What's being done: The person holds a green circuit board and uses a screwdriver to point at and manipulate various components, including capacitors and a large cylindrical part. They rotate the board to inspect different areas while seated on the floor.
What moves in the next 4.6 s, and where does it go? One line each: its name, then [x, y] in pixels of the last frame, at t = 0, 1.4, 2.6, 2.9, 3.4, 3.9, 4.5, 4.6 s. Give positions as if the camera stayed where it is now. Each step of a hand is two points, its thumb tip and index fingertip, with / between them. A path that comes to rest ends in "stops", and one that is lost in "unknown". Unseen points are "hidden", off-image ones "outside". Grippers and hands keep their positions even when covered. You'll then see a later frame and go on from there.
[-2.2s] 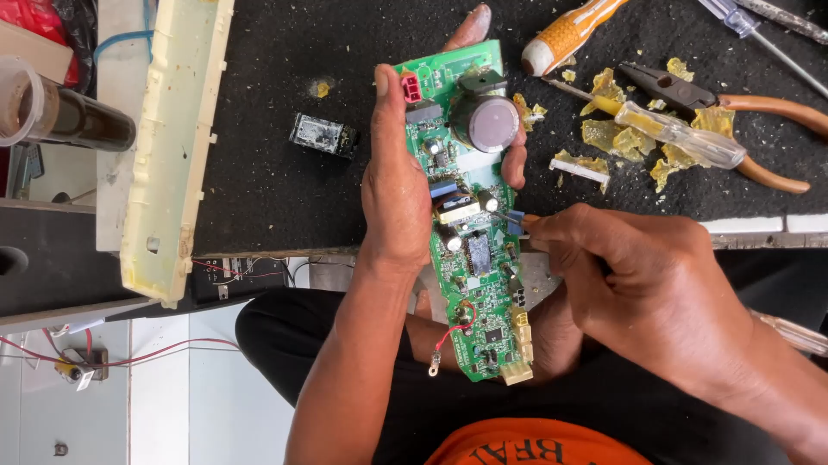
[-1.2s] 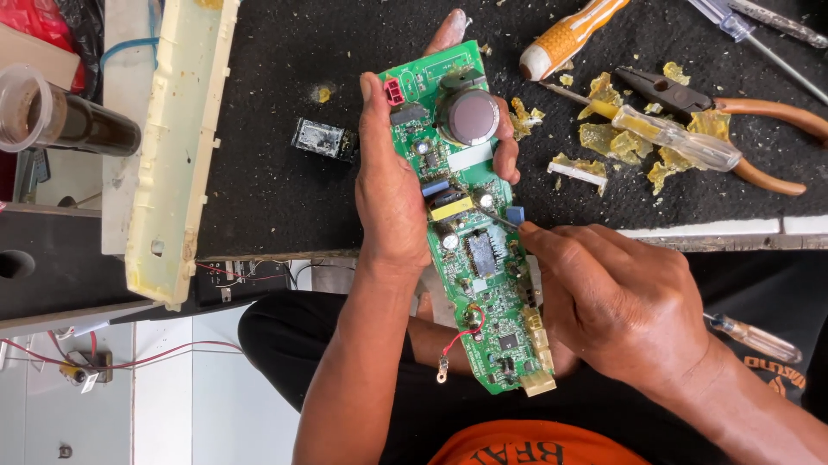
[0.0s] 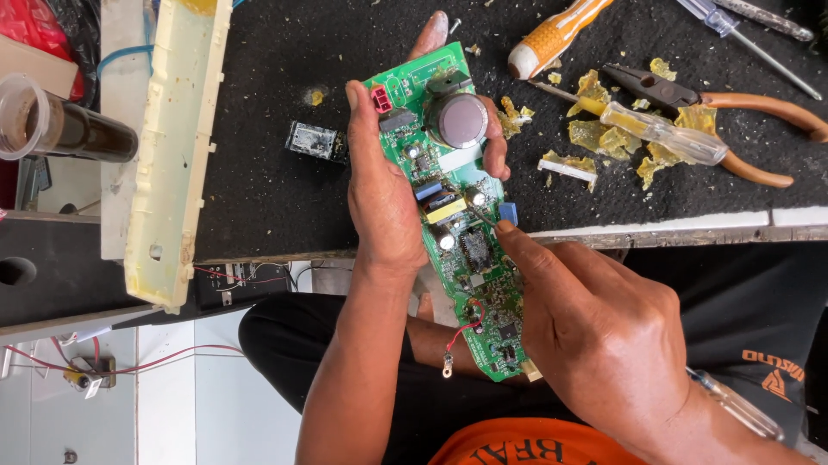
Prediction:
long screwdriver with clear amber handle: [712, 386] [777, 368] [779, 394] [780, 390] [781, 384] [782, 377] hidden hidden
left hand: [355, 84]/[436, 11] [380, 91]/[398, 68] [383, 87]/[428, 57] [386, 95]/[413, 54] [393, 112]/[409, 55] [382, 102]/[408, 56] [385, 109]/[404, 58] [376, 107]/[407, 53]
right hand: [548, 267]/[506, 229] [540, 260]/[505, 228] [525, 259]/[486, 225] [515, 250]/[480, 218] [553, 223]/[486, 213] [529, 247]/[498, 223] [518, 249]/[480, 218] [526, 243]/[481, 208]

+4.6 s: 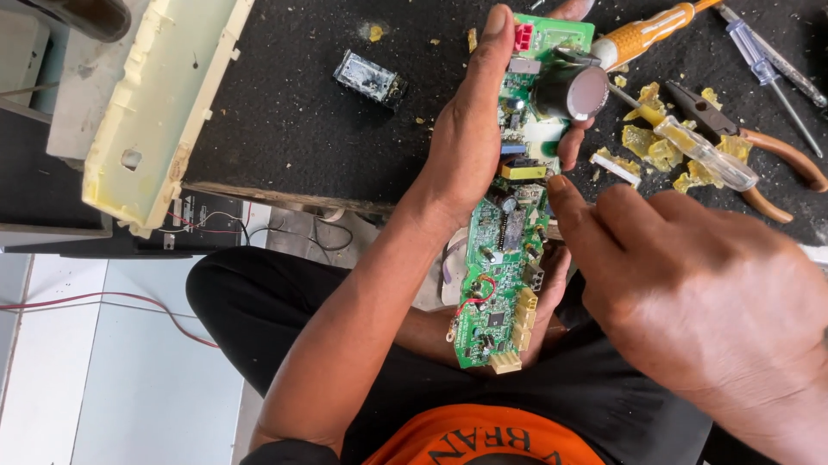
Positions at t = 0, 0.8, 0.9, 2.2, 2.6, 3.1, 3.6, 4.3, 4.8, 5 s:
green circuit board: [520, 189] [518, 187] [520, 190] [544, 189] [543, 187] [542, 189] [544, 187] [521, 189] [542, 187] [542, 188]
long screwdriver with clear amber handle: hidden hidden hidden [759, 376] [765, 395] [746, 388] [773, 384] [578, 226] [576, 231] [567, 227]
left hand: [493, 48]/[502, 10] [501, 31]/[504, 20] [500, 36]/[490, 22] [527, 9]/outside [525, 8]/outside [527, 9]/outside [526, 7]/outside [496, 24]/[522, 19] [524, 5]/outside [526, 5]/outside
right hand: [602, 221]/[564, 179] [641, 226]/[573, 196] [640, 233]/[575, 206] [590, 297]/[551, 196] [594, 258]/[563, 197] [588, 290]/[550, 198] [596, 256]/[559, 201] [587, 247]/[576, 202] [573, 250]/[579, 193] [572, 250]/[572, 190]

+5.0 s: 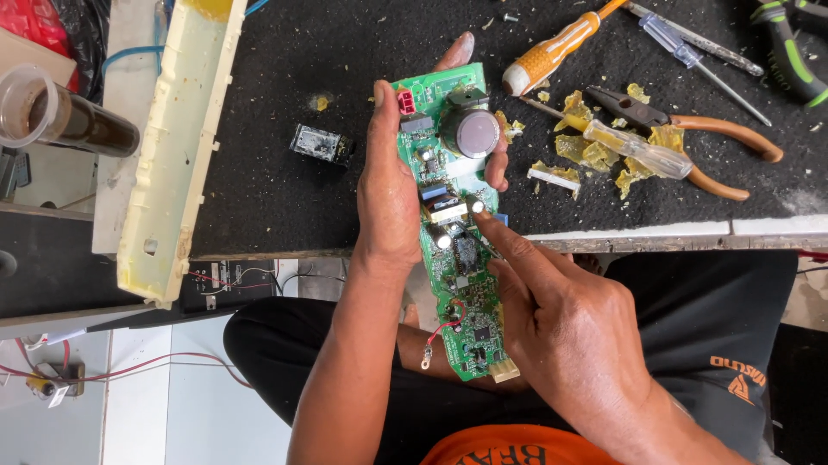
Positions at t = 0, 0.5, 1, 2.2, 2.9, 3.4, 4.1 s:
long screwdriver with clear amber handle: [492, 249] [489, 263] [572, 449] [550, 443] [549, 447] stops
left hand: [381, 82]/[472, 37] [372, 95]/[469, 36] [376, 148]/[372, 113] [377, 152]/[383, 114] [365, 141]/[401, 111] [363, 146]/[404, 96] [352, 125]/[468, 51]
right hand: [503, 269]/[487, 216] [503, 278]/[483, 229] [480, 290]/[463, 239] [480, 292]/[475, 236] [481, 292]/[479, 238] [476, 296]/[476, 238] [477, 291]/[472, 243]

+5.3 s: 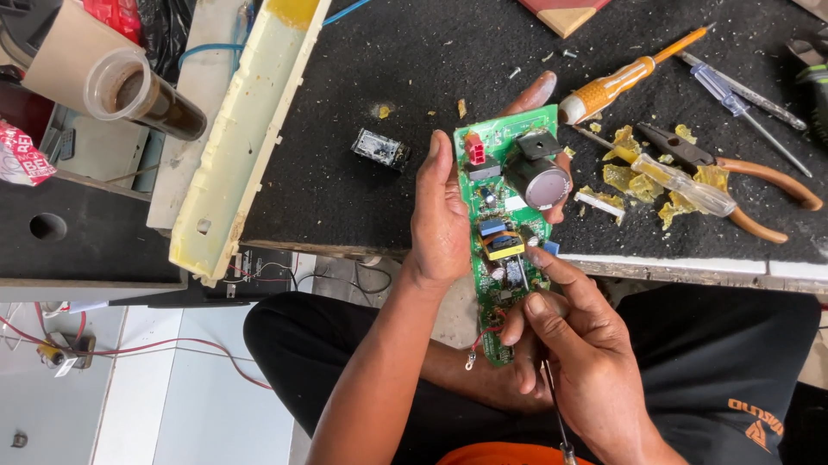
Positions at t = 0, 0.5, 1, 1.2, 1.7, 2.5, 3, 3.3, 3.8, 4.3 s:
long screwdriver with clear amber handle: [567, 450] [579, 454] [523, 282] [521, 280] [547, 285] [525, 284] [517, 287] [519, 281] [746, 399] [757, 399]
left hand: [450, 181]/[442, 145] [435, 150]/[465, 126] [436, 166]/[436, 133] [433, 147]/[470, 123] [447, 124]/[552, 76] [448, 116]/[541, 73] [449, 115]/[542, 73] [449, 115]/[542, 71] [446, 113]/[537, 70] [435, 139]/[442, 106]
right hand: [535, 305]/[528, 254] [529, 303]/[523, 252] [527, 305]/[520, 256] [531, 304]/[519, 259] [558, 316]/[547, 260] [533, 313]/[530, 244] [535, 322]/[538, 257] [547, 322]/[527, 281] [591, 281]/[555, 248] [585, 286]/[531, 240]

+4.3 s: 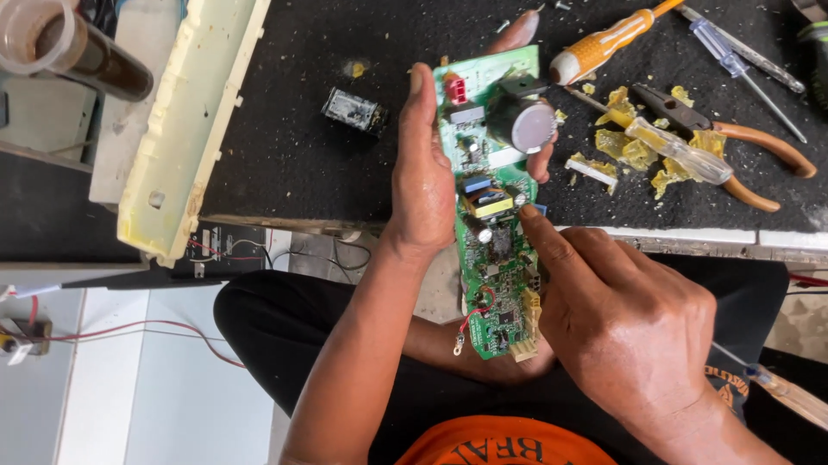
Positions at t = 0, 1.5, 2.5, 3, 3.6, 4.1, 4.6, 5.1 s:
long screwdriver with clear amber handle: [766, 378] [739, 348] hidden hidden [756, 379] [730, 375] [723, 379] [718, 376]
left hand: [417, 97]/[425, 62] [431, 105]/[443, 50] [450, 104]/[456, 51] [453, 117]/[453, 60] [431, 94]/[431, 57] [429, 92]/[423, 59] [430, 85]/[427, 57] [431, 82]/[429, 57]
right hand: [581, 261]/[525, 211] [584, 253]/[517, 211] [589, 248]/[524, 203] [615, 223]/[547, 223] [576, 261]/[571, 238] [574, 260]/[564, 237] [562, 259]/[551, 224] [567, 250]/[545, 222]

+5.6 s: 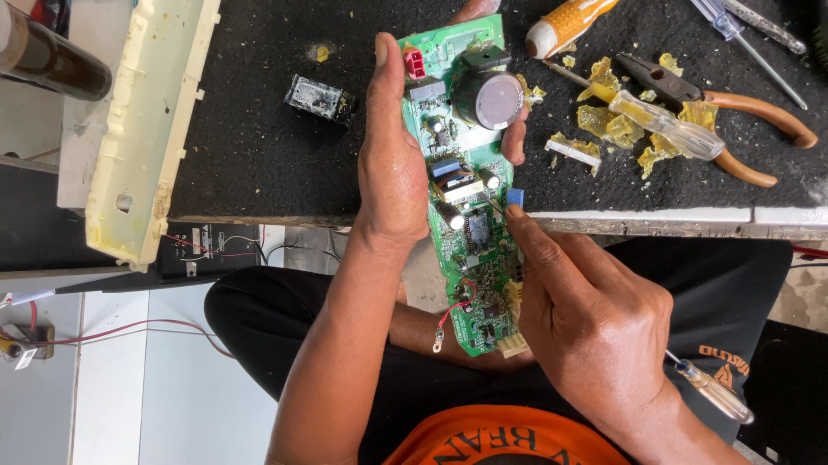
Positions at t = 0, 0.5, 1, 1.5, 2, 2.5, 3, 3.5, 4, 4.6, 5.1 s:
long screwdriver with clear amber handle: [692, 373] [696, 371] [687, 370] [683, 371] [676, 376] [669, 379] [665, 382] [654, 378] [648, 382] [644, 382] [651, 383]
left hand: [385, 64]/[394, 34] [387, 67]/[389, 35] [384, 66]/[392, 36] [384, 73]/[387, 38] [389, 80]/[386, 41] [424, 109]/[392, 55] [423, 108]/[392, 54] [409, 99]/[388, 48] [390, 84]/[384, 42] stops
right hand: [552, 250]/[514, 212] [552, 253]/[512, 215] [543, 251]/[513, 212] [545, 248]/[511, 212] [545, 251]/[508, 213] [541, 240]/[504, 207] [548, 257]/[509, 223] [543, 253]/[507, 218] [542, 254]/[502, 214] [535, 241]/[502, 211] [541, 247]/[505, 212]

